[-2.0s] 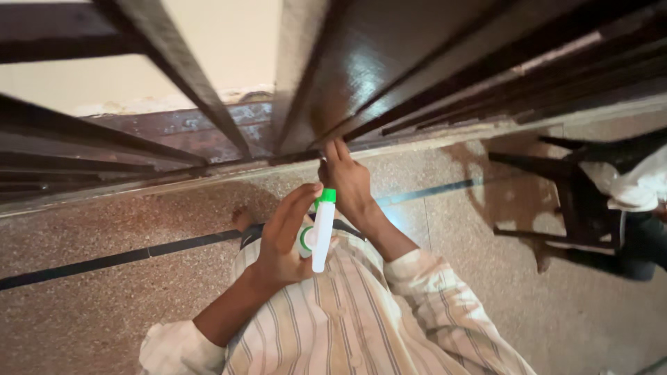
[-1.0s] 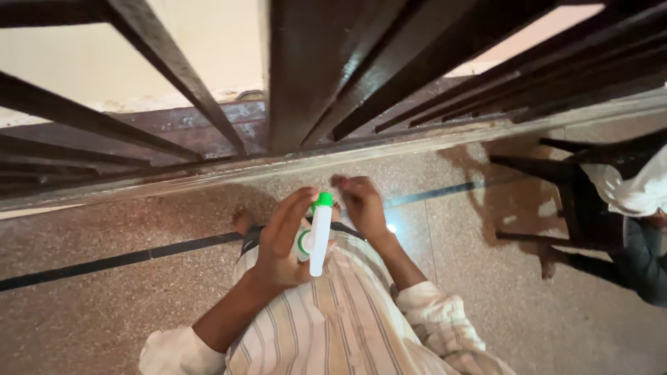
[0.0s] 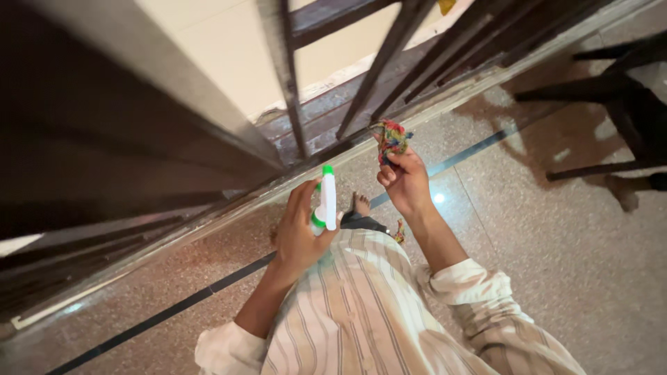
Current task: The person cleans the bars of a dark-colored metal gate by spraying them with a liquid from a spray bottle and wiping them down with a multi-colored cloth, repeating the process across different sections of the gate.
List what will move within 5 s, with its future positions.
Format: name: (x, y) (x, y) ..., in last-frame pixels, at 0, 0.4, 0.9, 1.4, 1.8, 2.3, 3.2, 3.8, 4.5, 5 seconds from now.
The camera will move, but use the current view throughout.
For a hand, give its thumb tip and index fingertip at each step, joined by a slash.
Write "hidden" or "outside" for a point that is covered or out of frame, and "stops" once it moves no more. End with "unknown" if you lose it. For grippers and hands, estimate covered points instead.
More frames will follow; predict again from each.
white spray bottle with green nozzle: (324, 211) (331, 211) (350, 211) (380, 211) (385, 219) (359, 239) (358, 235) (363, 232) (361, 226) (359, 224)
multi-colored cloth: (391, 140) (387, 153) (402, 139) (399, 138) (414, 133) (489, 64) (420, 3) (431, 18) (361, 117) (393, 61)
left hand: (337, 218)/(317, 178) (348, 216)/(324, 175) (368, 210)/(336, 175) (404, 204)/(359, 164) (419, 214)/(363, 155) (392, 229)/(339, 172) (385, 234)/(340, 175) (385, 235)/(348, 178) (380, 225)/(346, 180) (377, 224)/(345, 178)
right hand: (392, 157)/(385, 136) (388, 168)/(382, 155) (405, 153)/(394, 140) (408, 149)/(393, 135) (417, 151)/(414, 123) (509, 101)/(550, 52) (405, 29)/(413, 9) (441, 57)/(420, 21) (352, 134)/(356, 113) (395, 83)/(379, 57)

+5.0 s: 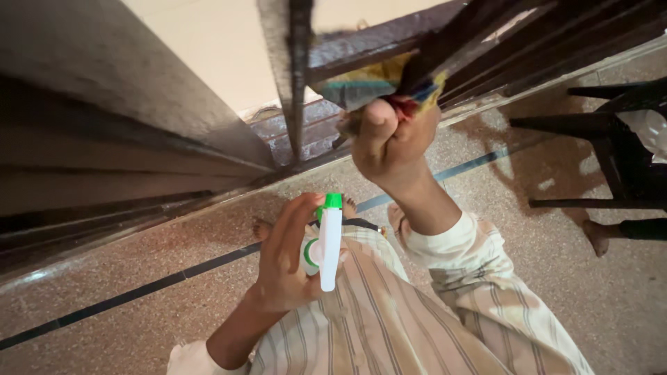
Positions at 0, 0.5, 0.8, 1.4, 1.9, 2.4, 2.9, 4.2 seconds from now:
multi-colored cloth: (384, 92) (346, 129) (350, 192) (355, 161) (355, 125) (390, 159) (375, 116) (341, 132)
right hand: (381, 114)/(372, 84) (340, 148)/(342, 141) (357, 209)/(349, 210) (366, 191)/(358, 175) (350, 148)/(354, 124) (399, 181)/(400, 163) (382, 145)/(381, 126) (363, 158)/(346, 129)

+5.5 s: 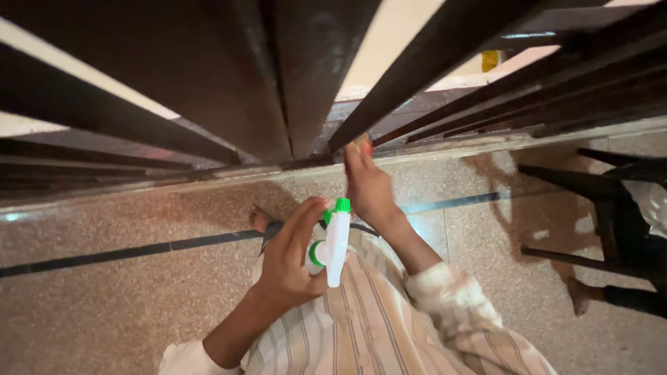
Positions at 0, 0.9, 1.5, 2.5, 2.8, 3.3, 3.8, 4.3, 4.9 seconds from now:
multi-colored cloth: (361, 141) (345, 137) (344, 179) (350, 153) (352, 163) (408, 46) (350, 141) (434, 26) (350, 139)
left hand: (342, 254)/(322, 203) (341, 253)/(317, 204) (338, 252)/(314, 202) (341, 250)/(321, 201) (329, 245)/(308, 199) (335, 251)/(317, 204) (334, 254)/(316, 207) stops
right hand: (356, 173)/(346, 131) (357, 182)/(343, 151) (359, 194)/(351, 179) (349, 148)/(346, 132) (353, 168)/(350, 149) (451, 73)/(426, 20) (375, 113)/(357, 122) (464, 7)/(412, 62) (367, 109)/(355, 119)

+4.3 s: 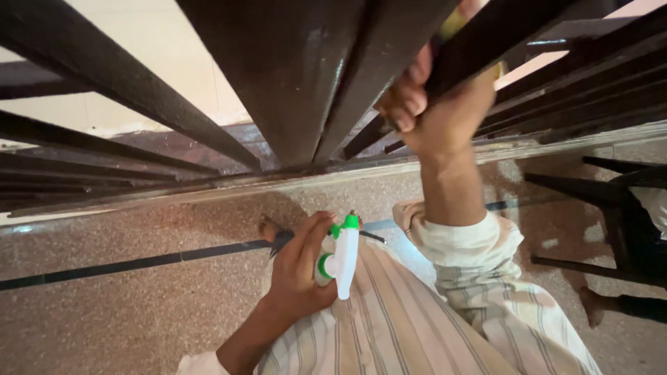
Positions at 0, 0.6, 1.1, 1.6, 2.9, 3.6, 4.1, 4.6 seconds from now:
white spray bottle with green nozzle: (339, 261) (339, 266) (351, 263) (354, 258) (326, 263) (340, 253) stops
multi-colored cloth: (448, 47) (363, 151) (379, 109) (334, 128) (385, 63) (337, 126) (378, 76) (358, 94)
left hand: (344, 268)/(329, 221) (344, 268)/(330, 222) (353, 272)/(344, 221) (361, 267)/(343, 218) (331, 276)/(321, 223) (347, 263)/(334, 214) stops
right hand: (477, 29)/(427, 80) (380, 122)/(367, 132) (395, 90)/(376, 119) (344, 100)/(326, 126) outside/(387, 46) (346, 99)/(333, 125) (412, 28)/(383, 61) (378, 61)/(356, 99)

